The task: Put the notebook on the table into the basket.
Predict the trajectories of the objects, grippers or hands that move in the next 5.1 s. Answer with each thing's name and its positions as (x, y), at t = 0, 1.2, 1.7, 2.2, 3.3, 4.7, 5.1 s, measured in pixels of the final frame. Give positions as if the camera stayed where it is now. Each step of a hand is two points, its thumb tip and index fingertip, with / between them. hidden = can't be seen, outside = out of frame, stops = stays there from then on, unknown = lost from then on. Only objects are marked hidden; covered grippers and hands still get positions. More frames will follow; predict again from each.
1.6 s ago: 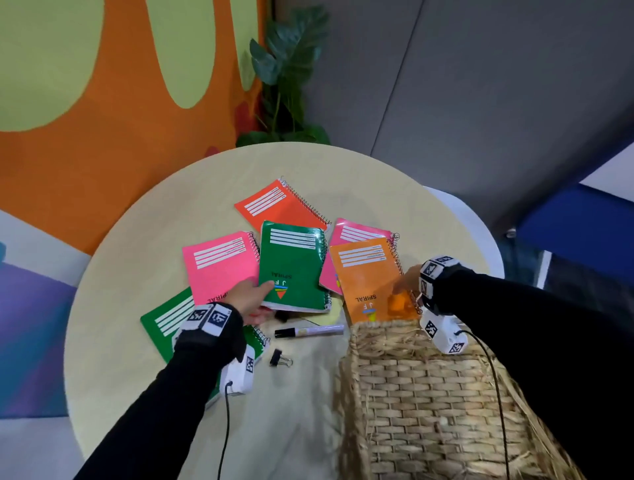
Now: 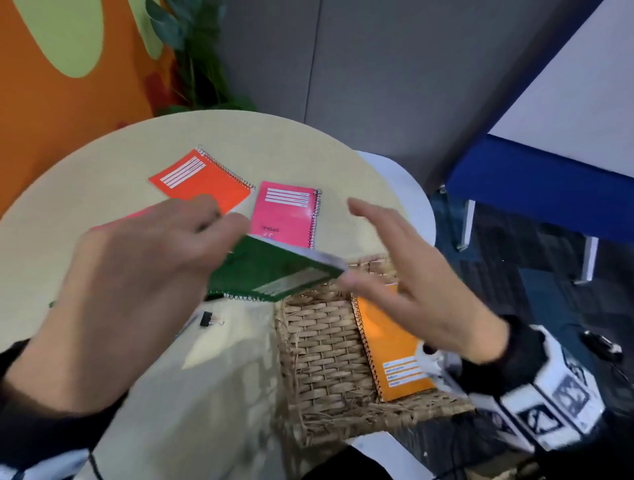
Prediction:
green spiral notebook: (272, 269) (407, 350) (398, 336) stops
pink spiral notebook: (134, 215) (138, 242) (123, 253) (169, 249) (270, 299) (377, 319) (377, 319)
pink spiral notebook: (284, 218) (284, 218) (283, 221) (276, 215) (401, 342) (367, 282) (367, 282)
left hand: (180, 261)/(230, 253) (174, 259)/(197, 240) (117, 217)/(141, 212) (109, 223)/(130, 214) (214, 265)/(217, 258) (143, 305)/(174, 267) (140, 313)/(168, 267)
right hand: (336, 279)/(340, 206) (397, 291)/(407, 291) (278, 222)/(287, 221) (286, 218)/(283, 218) (372, 314)/(345, 314) (339, 250)/(342, 245) (225, 185)/(242, 169)

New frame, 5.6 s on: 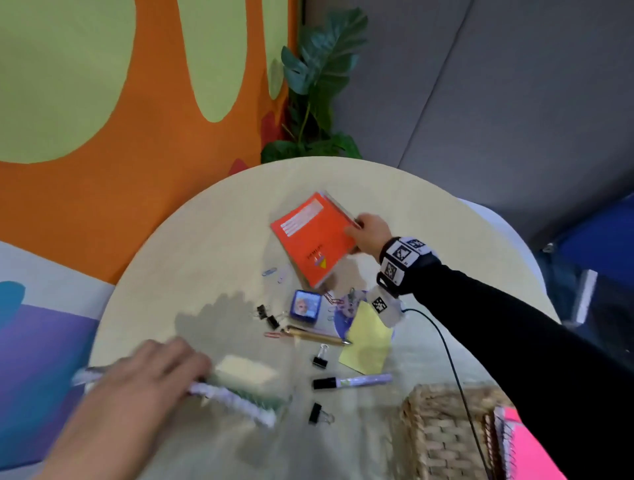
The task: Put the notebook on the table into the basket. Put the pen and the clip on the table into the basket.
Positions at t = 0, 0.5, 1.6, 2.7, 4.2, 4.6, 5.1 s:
red-orange spiral notebook: (316, 238) (554, 364) hidden (562, 454) stops
green spiral notebook: (203, 388) (279, 397) outside outside stops
white marker with black cap: (352, 381) (352, 381) (352, 381) (341, 351) (442, 449) (477, 473) outside
left hand: (172, 405)/(194, 397) (218, 383)/(221, 359) outside/(550, 445) (329, 361)/(326, 355) outside/(454, 464) outside/(487, 459) (483, 479)/outside
right hand: (344, 226)/(348, 229) (616, 319)/(564, 302) outside/(618, 462) (507, 389)/(513, 394) (449, 427)/(445, 419) (552, 452)/(562, 455) outside

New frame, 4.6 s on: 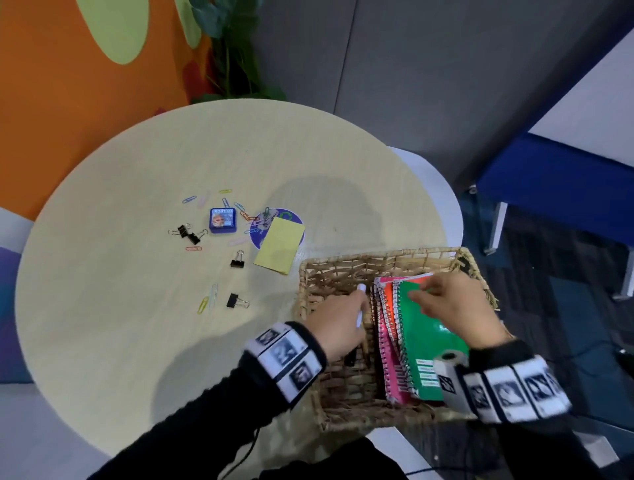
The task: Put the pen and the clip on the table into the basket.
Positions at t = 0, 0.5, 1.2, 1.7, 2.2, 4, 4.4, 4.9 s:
white marker with black cap: (358, 319) (356, 331) (353, 348) stops
black binder clip: (235, 301) (235, 301) (236, 303) (199, 320) (198, 330) hidden hidden hidden
black binder clip: (238, 261) (238, 261) (238, 261) (240, 250) (244, 234) (341, 317) hidden hidden
left hand: (360, 325)/(365, 308) (370, 330)/(372, 334) (230, 307)/(238, 295) (206, 320)/(209, 315) (212, 336)/(213, 326) (338, 264)/(329, 265) (165, 241)/(176, 217) (176, 231)/(187, 230)
right hand: (410, 294)/(421, 299) (447, 324)/(448, 322) (262, 241)/(258, 244) (230, 258)/(231, 254) (248, 249)/(244, 246) (390, 313)/(388, 304) (239, 214)/(231, 210) (219, 226)/(216, 205)

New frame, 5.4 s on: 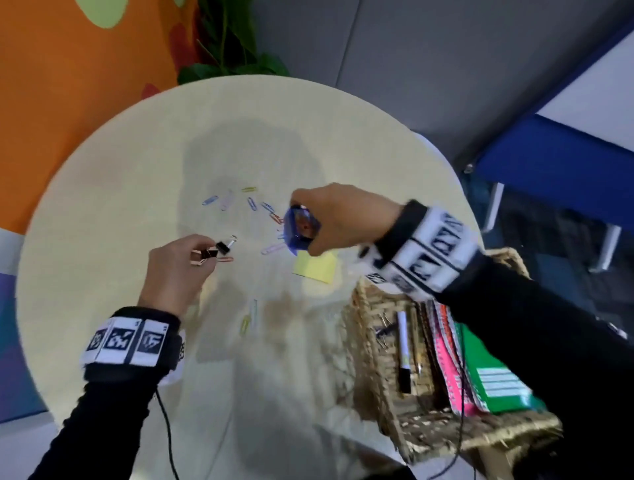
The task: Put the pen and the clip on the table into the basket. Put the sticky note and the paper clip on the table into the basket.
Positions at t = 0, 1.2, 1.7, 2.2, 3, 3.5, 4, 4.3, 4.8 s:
small blue square box with picture: (300, 228) (403, 396) stops
yellow sticky note pad: (316, 265) (316, 265) (316, 265) (316, 265) (315, 253) (312, 253) (439, 272) (443, 312) (431, 331)
yellow paper clip: (245, 325) (245, 325) (245, 325) (245, 322) (249, 320) (247, 321) (257, 310) (309, 308) hidden
left hand: (216, 260)/(218, 247) (415, 338)/(397, 306) (431, 294)/(427, 294) (244, 330)/(242, 329) (237, 320)/(243, 325) (240, 320)/(243, 324) (261, 319)/(265, 314) (311, 315)/(317, 313) (408, 309)/(409, 315)
right hand: (319, 255)/(306, 222) (483, 417)/(461, 370) (491, 405)/(467, 361) (379, 241)/(373, 240) (329, 244)/(332, 228) (325, 247)/(328, 230) (460, 268)/(468, 267) (464, 340)/(469, 340) (437, 362)/(459, 371)

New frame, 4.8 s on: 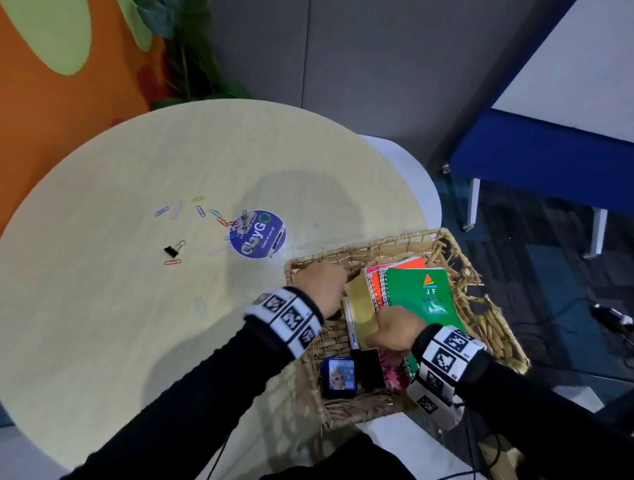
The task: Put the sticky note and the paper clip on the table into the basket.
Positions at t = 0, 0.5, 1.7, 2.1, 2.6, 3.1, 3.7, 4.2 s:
black binder clip: (172, 251) (172, 251) (174, 237) (239, 190) hidden hidden hidden hidden
red paper clip: (172, 262) (172, 262) (174, 262) (189, 254) (212, 242) hidden hidden hidden
left hand: (331, 288)/(334, 294) (337, 293)/(333, 292) (163, 255)/(168, 256) (178, 263)/(170, 263) (212, 247)/(209, 246) (311, 303)/(323, 305) (330, 301)/(329, 305) (196, 301)/(191, 309)
right hand: (367, 338)/(384, 343) (373, 326)/(398, 340) (177, 235)/(176, 237) (245, 200)/(233, 187) (325, 310)/(321, 305) (335, 292)/(325, 275) (386, 321)/(380, 309) (283, 245)/(278, 241)

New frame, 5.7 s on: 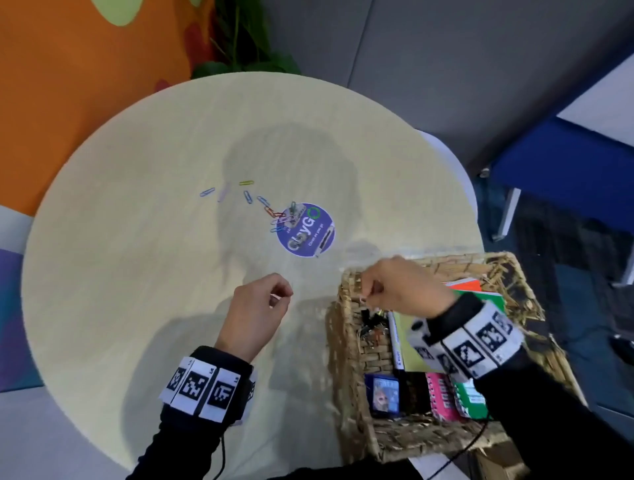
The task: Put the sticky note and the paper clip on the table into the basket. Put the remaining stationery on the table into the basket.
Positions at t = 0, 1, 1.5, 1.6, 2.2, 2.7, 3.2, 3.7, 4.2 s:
blue paper clip: (207, 192) (207, 192) (210, 190) (210, 190) (218, 197) (226, 207) (236, 219) hidden hidden
pink paper clip: (224, 192) (224, 192) (224, 192) (224, 192) (224, 192) (274, 216) (346, 252) hidden hidden
left hand: (286, 298)/(292, 297) (380, 379)/(369, 370) (212, 192)/(215, 190) (206, 190)/(207, 188) (209, 194)/(205, 200) (203, 190)/(200, 195) (235, 213)/(235, 214) (355, 324)/(371, 326) (379, 381)/(367, 367)
right hand: (371, 300)/(367, 301) (417, 329)/(422, 326) (310, 190)/(307, 194) (290, 184)/(286, 188) (233, 180)/(232, 184) (223, 185)/(226, 188) (350, 254)/(349, 250) (383, 327)/(379, 326) (432, 331)/(430, 321)

